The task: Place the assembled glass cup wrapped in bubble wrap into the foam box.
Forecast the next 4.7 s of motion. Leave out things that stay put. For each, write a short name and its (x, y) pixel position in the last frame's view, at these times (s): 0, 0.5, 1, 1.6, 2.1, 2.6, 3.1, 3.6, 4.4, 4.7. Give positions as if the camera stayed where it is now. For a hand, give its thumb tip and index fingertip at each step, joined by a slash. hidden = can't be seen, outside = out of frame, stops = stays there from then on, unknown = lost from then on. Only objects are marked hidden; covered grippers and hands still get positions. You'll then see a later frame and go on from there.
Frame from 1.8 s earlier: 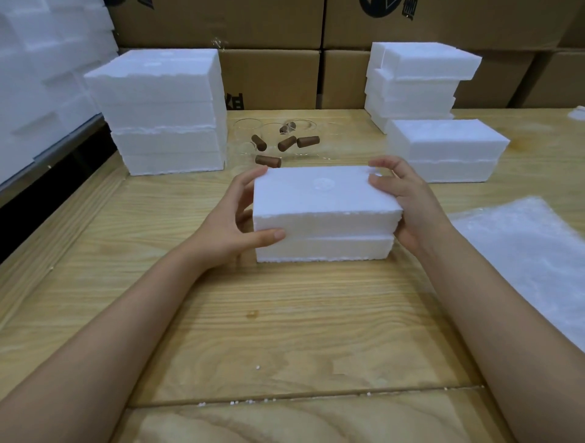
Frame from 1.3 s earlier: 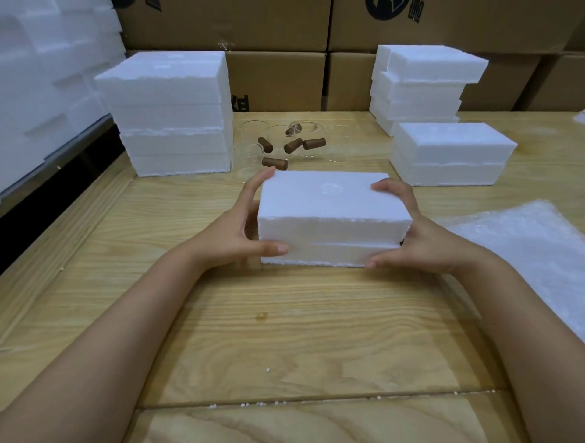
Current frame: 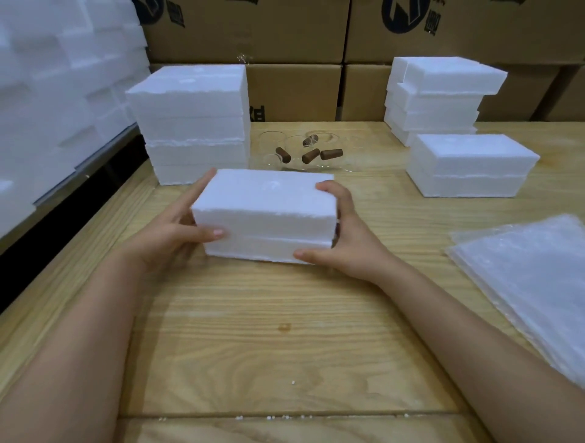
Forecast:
white foam box lid: (267, 201) (181, 179) (180, 165) stops
white foam box base: (267, 247) (186, 216) (184, 200) stops
glass cup with wooden handle: (268, 164) (268, 164) (268, 164) (268, 164) (283, 175) (316, 200) (328, 201) (337, 213) (334, 206) (327, 195)
left hand: (224, 240)/(219, 170) (149, 204)/(141, 172) (151, 188)/(140, 178) (263, 188)/(268, 177) (275, 198)/(278, 190) (331, 220)/(313, 187) (340, 227)/(320, 193) (340, 231)/(333, 188) (342, 224)/(331, 179) (344, 215)/(325, 171)
right hand: (297, 253)/(316, 186) (214, 220)/(225, 158) (210, 203)/(229, 143) (292, 177)/(308, 162) (307, 174)/(312, 170) (356, 197)/(355, 186) (368, 176)/(362, 190) (321, 192)/(350, 202) (344, 179)/(351, 188) (340, 193)/(340, 174)

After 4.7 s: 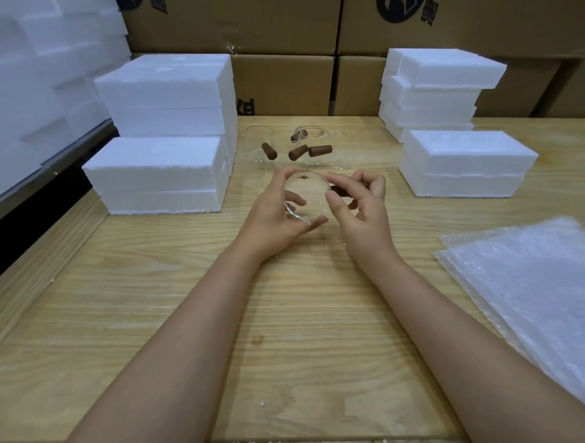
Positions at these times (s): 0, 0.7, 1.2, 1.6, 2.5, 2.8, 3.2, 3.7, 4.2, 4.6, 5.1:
glass cup with wooden handle: (309, 195) (315, 200) (322, 208) (312, 194) (319, 196) (317, 197) (321, 207) (309, 189) (312, 196) (321, 206) (319, 199)
left hand: (329, 217)/(308, 169) (311, 225)/(308, 181) (326, 231)/(321, 182) (334, 217)/(314, 178) (332, 222)/(318, 170) (333, 217)/(318, 169) (326, 218)/(317, 181) (327, 214)/(312, 174) (329, 219)/(314, 171) (334, 224)/(321, 180) (333, 218)/(314, 176)
right hand: (324, 193)/(323, 173) (291, 216)/(321, 182) (337, 180)/(333, 194) (351, 182)/(349, 171) (353, 173)/(347, 194) (335, 168)/(340, 179) (308, 184)/(338, 184) (294, 210)/(318, 173) (325, 177)/(327, 186) (314, 181)/(332, 186) (305, 189)/(327, 188)

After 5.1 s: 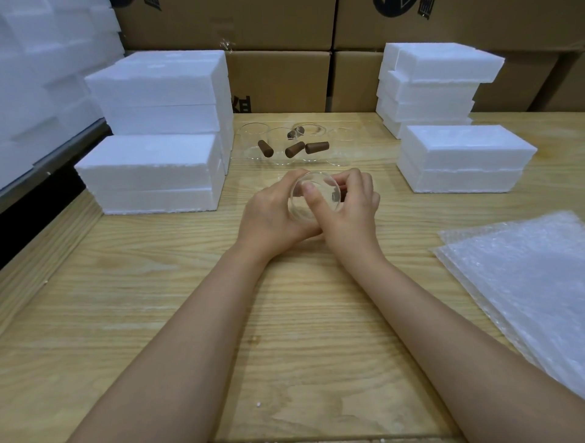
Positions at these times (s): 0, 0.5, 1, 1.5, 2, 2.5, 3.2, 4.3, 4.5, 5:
glass cup with wooden handle: (315, 196) (312, 194) (306, 188) (310, 179) (311, 174) (312, 169) (310, 170) (316, 174) stops
left hand: (329, 215)/(310, 173) (332, 217)/(303, 160) (332, 213)/(302, 146) (291, 167)/(311, 188) (291, 168)/(311, 182) (297, 170)/(312, 170) (307, 182)/(308, 168) (319, 195)/(299, 163) (320, 192)/(293, 176) (310, 194)/(310, 173)
right hand: (301, 186)/(323, 185) (344, 170)/(325, 177) (348, 165)/(347, 175) (337, 172)/(344, 164) (298, 187)/(334, 179) (320, 178)/(317, 176) (311, 181)/(330, 179) (314, 182)/(333, 174) (323, 175)/(333, 172) (339, 168)/(323, 173)

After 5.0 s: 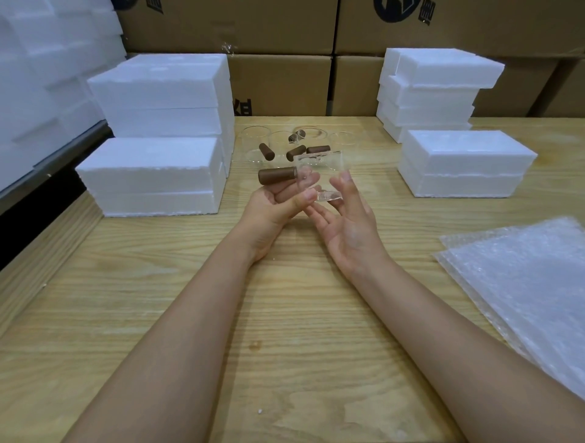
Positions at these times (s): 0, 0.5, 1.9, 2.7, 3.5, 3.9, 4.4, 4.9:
glass cup with wooden handle: (317, 176) (317, 178) (314, 172) (307, 197) (321, 197) (311, 198) (294, 197) (299, 195)
left hand: (312, 198)/(312, 177) (317, 203)/(305, 176) (299, 169)/(291, 161) (306, 182)/(310, 192) (323, 212)/(313, 179) (305, 178)/(319, 188) (288, 167)/(316, 193) (287, 169)/(308, 186)
right hand: (341, 172)/(325, 177) (323, 181)/(333, 180) (337, 171)/(313, 178) (333, 174)/(338, 186) (362, 173)/(356, 192) (322, 180)/(337, 188) (300, 193)/(298, 186) (329, 172)/(306, 189)

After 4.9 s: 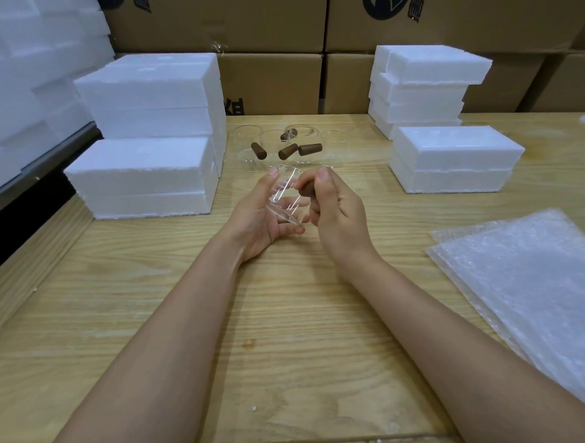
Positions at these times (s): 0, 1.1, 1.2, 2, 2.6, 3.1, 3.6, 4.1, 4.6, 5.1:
glass cup with wooden handle: (291, 194) (276, 175) (272, 175) (290, 182) (302, 188) (305, 189) (306, 194) (308, 192) (308, 188) (301, 190)
left hand: (278, 167)/(300, 184) (268, 180)/(270, 146) (261, 178)/(269, 144) (277, 162)/(312, 179) (305, 192)/(298, 178) (321, 210)/(303, 167) (321, 224)/(305, 170) (321, 217)/(312, 161) (322, 209)/(304, 162) (321, 218)/(292, 175)
right hand: (319, 169)/(296, 187) (333, 182)/(321, 175) (324, 188)/(312, 178) (307, 184)/(316, 153) (332, 170)/(327, 180) (344, 177)/(338, 184) (337, 193)/(335, 191) (344, 195)/(344, 191) (349, 177)/(357, 180) (346, 173)/(347, 173)

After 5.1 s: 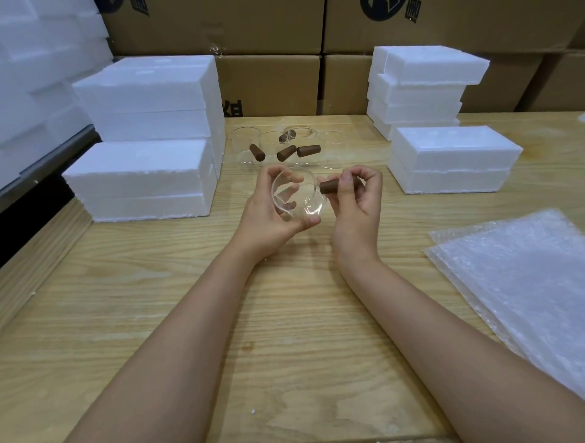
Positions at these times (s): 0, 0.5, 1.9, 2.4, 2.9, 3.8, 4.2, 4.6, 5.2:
glass cup with wooden handle: (299, 192) (304, 197) (299, 213) (300, 218) (302, 231) (304, 232) (304, 232) (291, 228) (299, 240)
bubble wrap bag: (521, 278) (521, 278) (521, 278) (459, 252) (326, 197) (305, 191) (302, 186) (297, 181) (303, 185)
left hand: (319, 220)/(291, 177) (324, 222)/(296, 169) (318, 234)/(291, 198) (317, 239)/(297, 200) (315, 258)/(309, 214) (288, 173)/(288, 176) (264, 158)/(264, 177) (263, 157)/(268, 166) (268, 162)/(266, 176)
right hand: (344, 175)/(345, 175) (349, 183)/(348, 182) (451, 165)/(471, 171) unknown

